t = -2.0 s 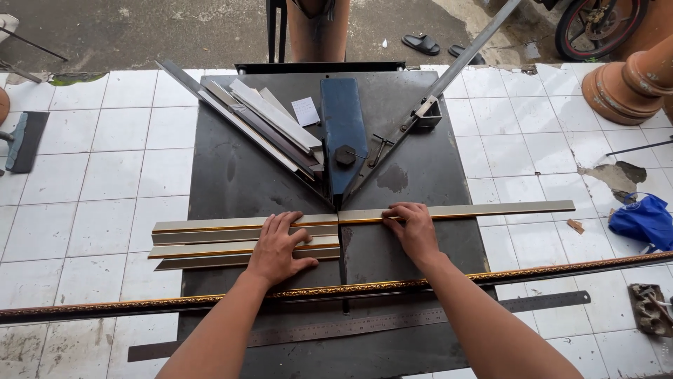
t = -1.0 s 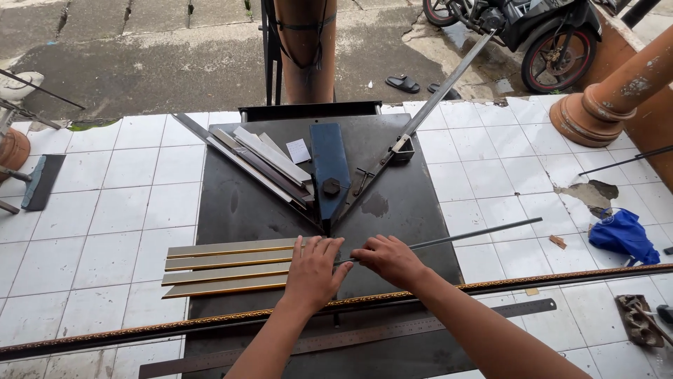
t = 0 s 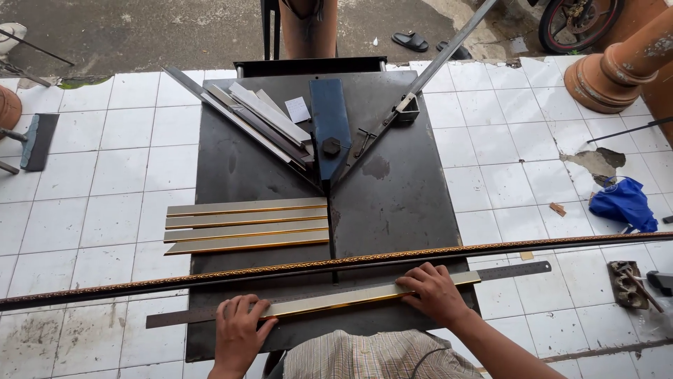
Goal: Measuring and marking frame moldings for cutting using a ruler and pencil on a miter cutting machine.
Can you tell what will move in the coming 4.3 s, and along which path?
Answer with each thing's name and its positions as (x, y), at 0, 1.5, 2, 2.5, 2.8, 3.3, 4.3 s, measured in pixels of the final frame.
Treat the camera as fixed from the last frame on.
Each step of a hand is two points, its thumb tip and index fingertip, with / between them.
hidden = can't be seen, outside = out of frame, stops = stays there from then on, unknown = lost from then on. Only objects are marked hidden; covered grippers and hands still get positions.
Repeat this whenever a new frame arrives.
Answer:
bundle of short gold-edged molding strips: (247, 226) (240, 229) (313, 279) (350, 290) (350, 289) (350, 290) (348, 280)
left hand: (273, 320)/(267, 306) (259, 234)/(263, 220) (319, 293)/(327, 270) (325, 313)/(322, 283) (322, 315)/(320, 283) (310, 317)/(317, 304) (275, 249)/(261, 240)
right hand: (403, 298)/(398, 283) (333, 245)/(336, 254) (380, 286)/(373, 262) (401, 293)/(389, 274) (402, 293)/(396, 274) (400, 299)/(397, 290) (401, 255)/(400, 265)

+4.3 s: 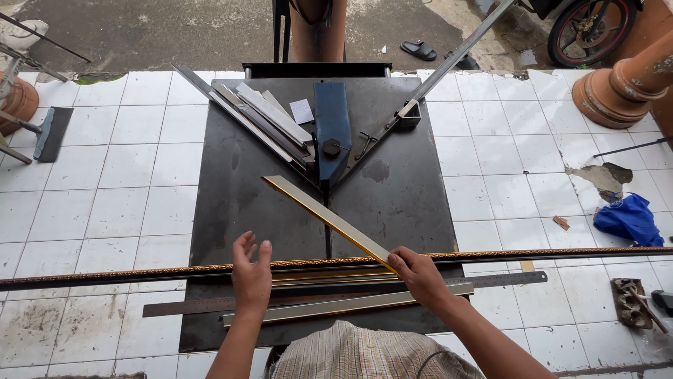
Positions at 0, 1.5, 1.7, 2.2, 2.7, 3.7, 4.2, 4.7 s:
short silver and gold molding strip: (334, 222) (283, 192) (281, 175) (279, 177) (284, 172) (281, 162) stops
left hand: (265, 244)/(253, 234) (269, 242)/(264, 216) (257, 253)/(255, 228) (272, 234)/(269, 210) (299, 220)/(298, 190) (301, 212)/(297, 180) stops
right hand: (390, 256)/(389, 266) (344, 220)/(341, 220) (331, 215)/(331, 211) (376, 208)/(391, 190) (366, 217)/(394, 191) stops

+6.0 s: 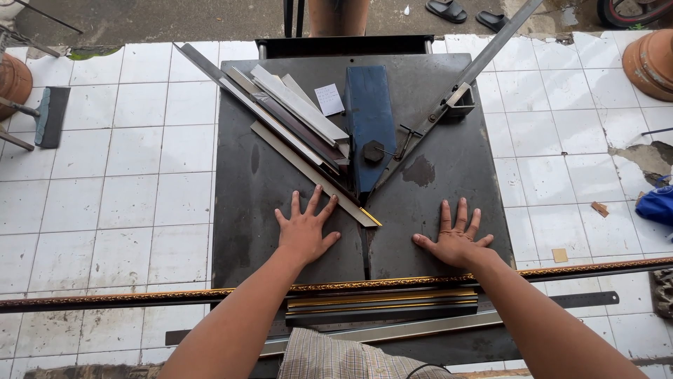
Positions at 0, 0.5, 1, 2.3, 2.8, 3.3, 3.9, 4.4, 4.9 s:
short silver and gold molding strip: (316, 175) (316, 164) (315, 144) (310, 174) (310, 176) (308, 176) (308, 176) (303, 179) (285, 214)
small molding offcut: hidden hidden (371, 189) (373, 224) (414, 234) (428, 169) hidden hidden hidden
left hand: (338, 234)/(335, 197) (337, 222)/(336, 187) (333, 197)/(334, 164) (335, 239)/(335, 199) (339, 224)/(330, 194) (292, 269)/(281, 301) (286, 275)/(268, 303) (300, 311)/(280, 335) (268, 315)/(259, 336)
right hand: (415, 235)/(445, 203) (415, 225)/(444, 194) (411, 199)/(440, 170) (370, 230)/(381, 223) (400, 238)/(408, 230) (437, 176)/(429, 171) (397, 208)/(392, 226) (336, 240)/(316, 205) (298, 244)/(305, 235)

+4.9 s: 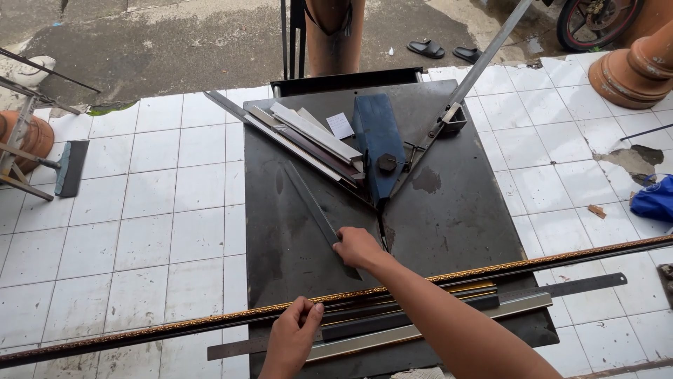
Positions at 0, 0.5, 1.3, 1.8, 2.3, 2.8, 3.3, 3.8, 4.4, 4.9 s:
short silver and gold molding strip: (321, 219) (420, 278) (404, 329) (388, 349) (385, 366) (402, 370) (392, 365) (381, 309) (374, 298) (352, 294)
long steel ruler: (417, 317) (417, 317) (417, 317) (417, 317) (429, 318) (433, 320) (453, 305) (465, 298) (443, 297) (428, 297)
left hand: (320, 303)/(314, 323) (386, 334)/(386, 332) outside/(334, 369) outside (299, 359)/(306, 356) (325, 368)/(333, 357) (314, 341)/(327, 328) (289, 312)/(315, 291) (280, 300)/(311, 292) (262, 297)/(291, 287)
right hand: (334, 245)/(338, 239) (415, 278)/(414, 275) (465, 316)/(463, 301) (470, 309)/(463, 297) (430, 332)/(420, 316) (424, 333)/(423, 331) (459, 320)/(459, 316) (488, 305)/(482, 301) (469, 270)/(465, 271) (372, 160)/(375, 143)

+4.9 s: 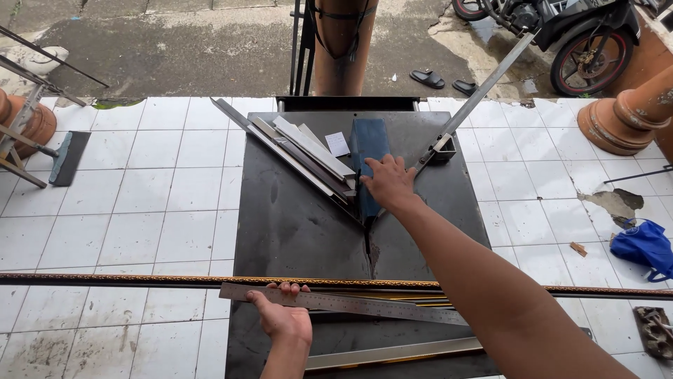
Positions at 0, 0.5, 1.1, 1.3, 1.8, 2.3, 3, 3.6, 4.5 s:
short silver and gold molding strip: (331, 299) (342, 281) (372, 290) (377, 288) (369, 284) (361, 291) (365, 294) (371, 293) (366, 285)
long steel ruler: (405, 311) (410, 300) (446, 297) (446, 298) (432, 297) (456, 316) (486, 323) (482, 318) (470, 310)
dark pencil: hidden (357, 181) (359, 140) (405, 188) (449, 291) (448, 302) (468, 306) (464, 300) (464, 295)
left hand: (246, 295)/(275, 288) (259, 269)/(285, 262) (290, 289)/(315, 279) (292, 284)/(318, 275) (281, 275)/(309, 266) (283, 277)/(295, 269) (277, 283)/(298, 277) (290, 283)/(308, 278) (293, 274)/(317, 265)
right hand: (362, 176)/(367, 161) (364, 168)/(371, 162) (370, 126)/(371, 133) (421, 174)/(426, 190) (434, 296)/(436, 305) (441, 318)/(429, 311) (457, 320)/(444, 312) (453, 316)/(446, 309) (452, 309)/(449, 306)

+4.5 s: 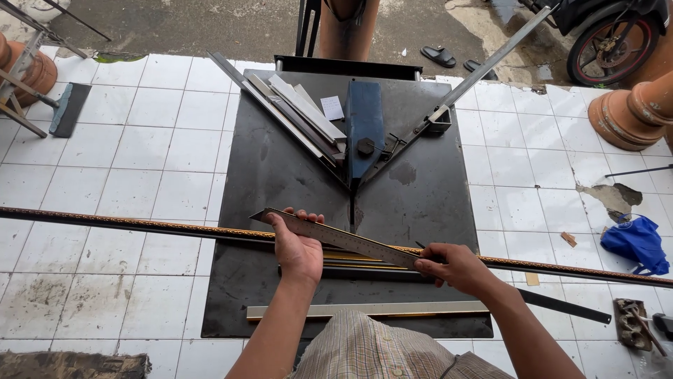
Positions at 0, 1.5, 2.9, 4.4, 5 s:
dark pencil: (432, 253) (430, 249) (429, 254) (432, 253) (431, 218)
left hand: (266, 217)/(290, 212) (260, 217)/(284, 210) (259, 218)/(283, 212) (261, 213)/(286, 207) (251, 214)/(274, 210)
right hand: (419, 265)/(417, 263) (419, 263)/(416, 260) (417, 267)/(414, 263) (419, 265)/(417, 262) (435, 221)/(421, 207)

